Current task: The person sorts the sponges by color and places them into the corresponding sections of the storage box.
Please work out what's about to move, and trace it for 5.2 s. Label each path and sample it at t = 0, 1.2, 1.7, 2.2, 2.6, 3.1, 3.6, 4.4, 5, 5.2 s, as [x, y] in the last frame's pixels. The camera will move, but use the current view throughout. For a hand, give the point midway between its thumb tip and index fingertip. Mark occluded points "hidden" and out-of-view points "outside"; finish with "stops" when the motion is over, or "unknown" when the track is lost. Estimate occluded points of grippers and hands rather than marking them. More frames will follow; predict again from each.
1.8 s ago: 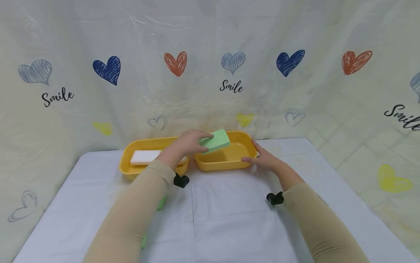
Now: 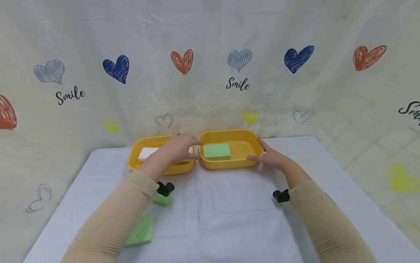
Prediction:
green sponge: [161, 199] [160, 196] [159, 196] [162, 190] [181, 174] [221, 153] [240, 141] [246, 149] stops
left hand: [207, 152] [166, 195] [164, 196] [169, 191] [187, 177] [227, 155] [246, 143] [252, 151] stops

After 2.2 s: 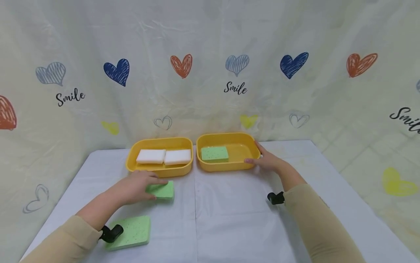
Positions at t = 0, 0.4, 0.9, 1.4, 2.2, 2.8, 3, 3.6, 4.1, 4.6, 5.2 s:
green sponge: [160, 191] [178, 175] [218, 155] [237, 144] [244, 152] stops
left hand: [167, 192] [185, 179] [224, 158] [243, 145] [249, 154] [249, 152] [249, 152] [225, 151] [187, 174] [159, 216] [148, 233]

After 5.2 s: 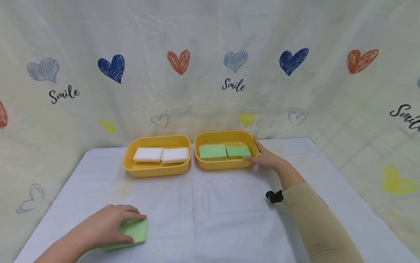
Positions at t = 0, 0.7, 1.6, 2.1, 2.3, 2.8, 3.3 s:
green sponge: [127, 232] [131, 222] [197, 163] [221, 145] [221, 143] [229, 147] [228, 148]
left hand: [146, 233] [145, 224] [202, 164] [227, 145] [230, 143] [238, 148] [238, 146]

